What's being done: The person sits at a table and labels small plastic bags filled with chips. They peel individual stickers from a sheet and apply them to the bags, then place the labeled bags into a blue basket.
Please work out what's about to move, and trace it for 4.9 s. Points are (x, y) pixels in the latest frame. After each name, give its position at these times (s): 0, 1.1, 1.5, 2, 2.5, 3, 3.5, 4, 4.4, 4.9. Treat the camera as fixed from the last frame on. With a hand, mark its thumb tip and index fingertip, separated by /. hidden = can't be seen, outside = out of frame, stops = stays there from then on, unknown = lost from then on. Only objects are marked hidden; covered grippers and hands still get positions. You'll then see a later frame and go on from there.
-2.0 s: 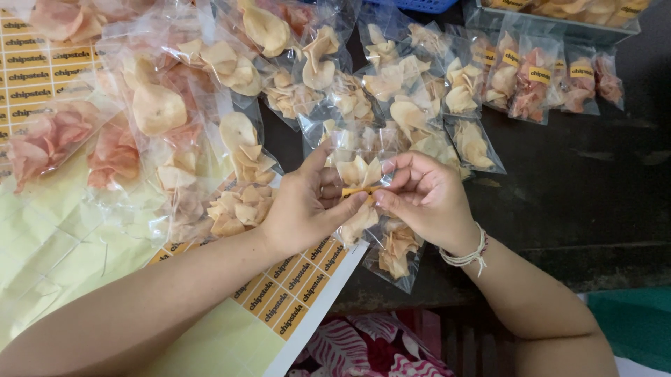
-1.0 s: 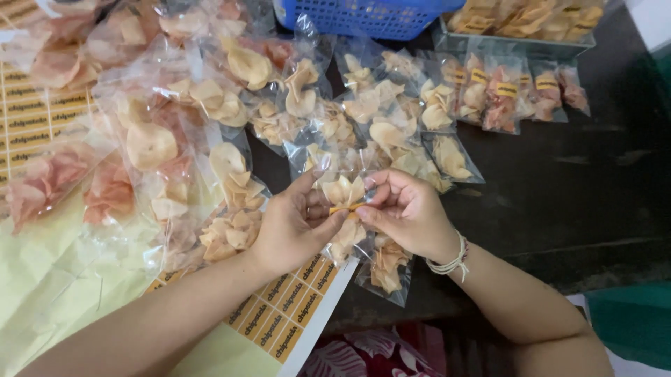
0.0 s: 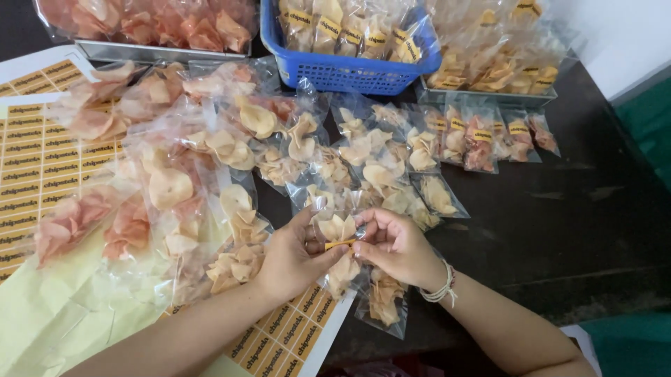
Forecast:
left hand: (343, 254)/(322, 209) (336, 249)/(327, 203) (333, 251)/(330, 208) (340, 248)/(326, 204) (332, 247)/(326, 204) (334, 246)/(327, 204) (341, 243)/(335, 211) (331, 238)/(316, 198) (326, 238)/(307, 191) (327, 242)/(308, 193)
right hand: (352, 249)/(354, 225) (354, 243)/(356, 229) (356, 243)/(356, 227) (353, 244)/(353, 228) (355, 241)/(355, 227) (356, 239)/(356, 225) (352, 242)/(356, 224) (354, 237)/(358, 220) stops

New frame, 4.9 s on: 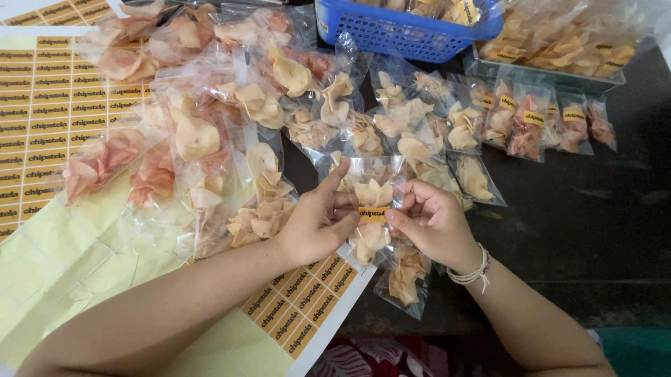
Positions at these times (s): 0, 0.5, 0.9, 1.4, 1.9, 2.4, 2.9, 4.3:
left hand: (357, 215)/(342, 162) (366, 221)/(341, 170) (362, 216)/(343, 164) (366, 224)/(339, 166) (366, 221)/(351, 165) (351, 218)/(344, 167) (375, 228)/(354, 167) (353, 220)/(334, 157)
right hand: (389, 214)/(391, 200) (382, 220)/(387, 200) (388, 217)/(391, 197) (386, 223)/(389, 197) (386, 219)/(395, 203) (392, 217)/(392, 195) (383, 229)/(383, 202) (393, 216)/(390, 197)

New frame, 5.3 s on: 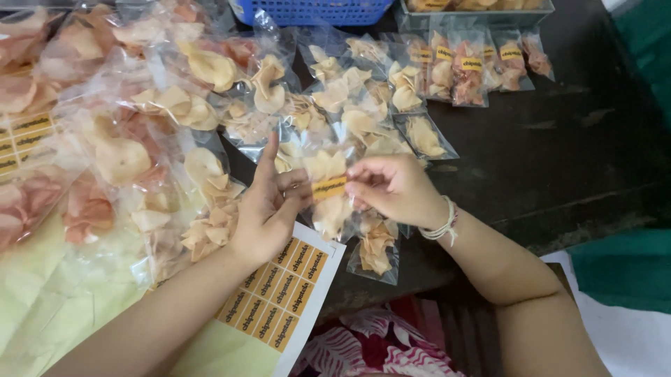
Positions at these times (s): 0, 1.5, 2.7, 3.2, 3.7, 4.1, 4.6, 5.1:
labeled clear bag of pale chips: (329, 190) outside hidden hidden hidden hidden hidden hidden
clear bag of round yellow chips: (209, 66) (209, 66) (209, 66) (200, 62) (193, 116) (238, 170) (246, 179) (246, 179)
left hand: (295, 195)/(271, 136) (309, 216)/(307, 161) (319, 222)/(323, 179) (331, 249)/(356, 233) (236, 309)/(241, 282) (188, 362)/(189, 332) outside/(170, 360) outside/(102, 342)
right hand: (349, 184)/(344, 175) outside (240, 69)/(231, 44) (210, 86)/(205, 52) (212, 153)/(196, 110) (250, 209)/(247, 166) (244, 212)/(230, 149) (154, 369)/(127, 336)

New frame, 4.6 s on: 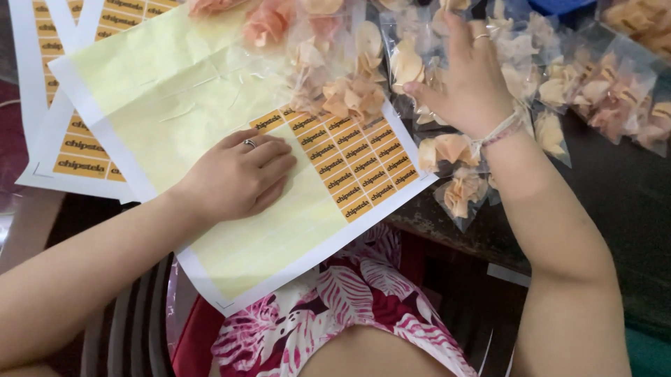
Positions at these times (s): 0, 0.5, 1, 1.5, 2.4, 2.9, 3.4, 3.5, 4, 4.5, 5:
orange chipstela sticker: (268, 123) (268, 123) (268, 123) (268, 123) (259, 133) (259, 132) (258, 132) (260, 129) (269, 118) (289, 107) (287, 108)
left hand: (287, 178)/(291, 162) (250, 159)/(249, 118) (257, 159)/(252, 110) (258, 156)/(253, 121) (252, 140)/(250, 129) (253, 143)/(245, 106) (256, 152)/(242, 105) (257, 152)/(242, 106) (257, 152)/(242, 106) (256, 154)/(249, 123) (265, 144)/(261, 122)
right hand: (406, 85)/(440, 20) (296, 150)/(292, 112) (257, 153)/(253, 108) (258, 152)/(254, 113) (251, 139)/(251, 123) (245, 133)/(253, 132) (253, 126)/(255, 128) (254, 123)/(257, 125) (264, 107)/(268, 114) (285, 95)/(291, 102) (288, 96)/(295, 104)

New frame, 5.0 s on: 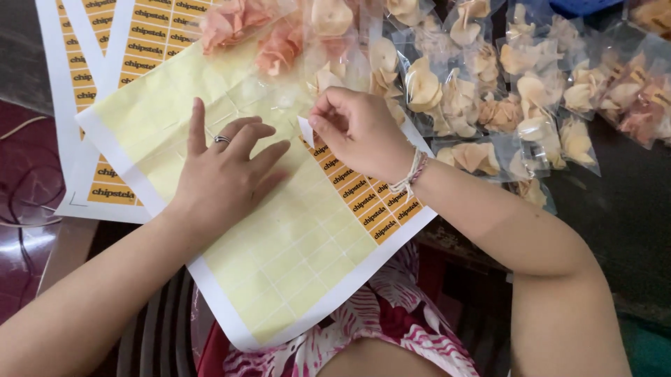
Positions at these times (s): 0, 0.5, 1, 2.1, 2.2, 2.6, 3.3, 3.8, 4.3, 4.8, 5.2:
orange chipstela sticker: (306, 130) (275, 139) (278, 143) (328, 171) (337, 171) (333, 186) (324, 200) stops
left hand: (286, 167)/(282, 146) (271, 139)/(269, 142) (263, 143)/(264, 140) (321, 178)/(319, 163) (337, 179)/(335, 166) (342, 201)/(333, 182) (332, 222)/(330, 191) (337, 222)/(336, 178) (337, 221)/(339, 176) (338, 225)/(341, 176) (335, 222)/(337, 172)
right hand: (309, 121)/(316, 129) (281, 143)/(281, 147) (305, 137)/(294, 138) (344, 176)/(341, 176) (354, 180)/(352, 177) (362, 189)/(358, 193) (342, 213)/(345, 211) (342, 212)/(345, 212) (343, 203)/(343, 200) (343, 196)/(346, 193) (347, 182)/(351, 180)

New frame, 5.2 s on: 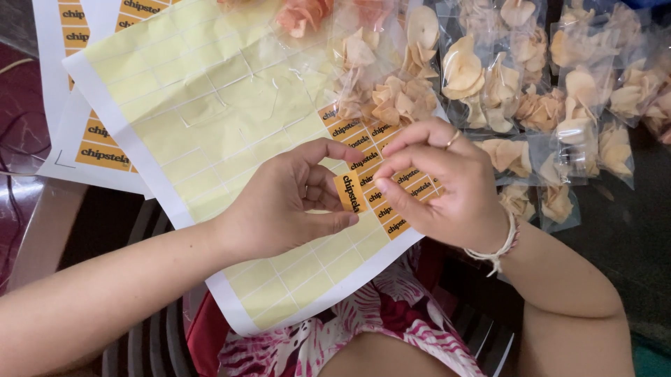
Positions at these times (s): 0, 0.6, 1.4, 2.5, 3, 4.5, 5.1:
orange chipstela sticker: (351, 193) (354, 191) (353, 187) (304, 112) (290, 104) (408, 168) (516, 160)
left hand: (355, 221)/(363, 163) (354, 217)/(361, 154) (350, 216)/(360, 149) (310, 141)/(302, 73) (287, 128)/(289, 72) (413, 197)/(417, 145) (524, 185)/(528, 137)
right hand: (378, 179)/(382, 176) (373, 190)/(368, 189) (396, 182)/(370, 184) (350, 164)/(353, 166) (330, 159)/(341, 166) (436, 214)/(428, 190) (526, 183)/(520, 175)

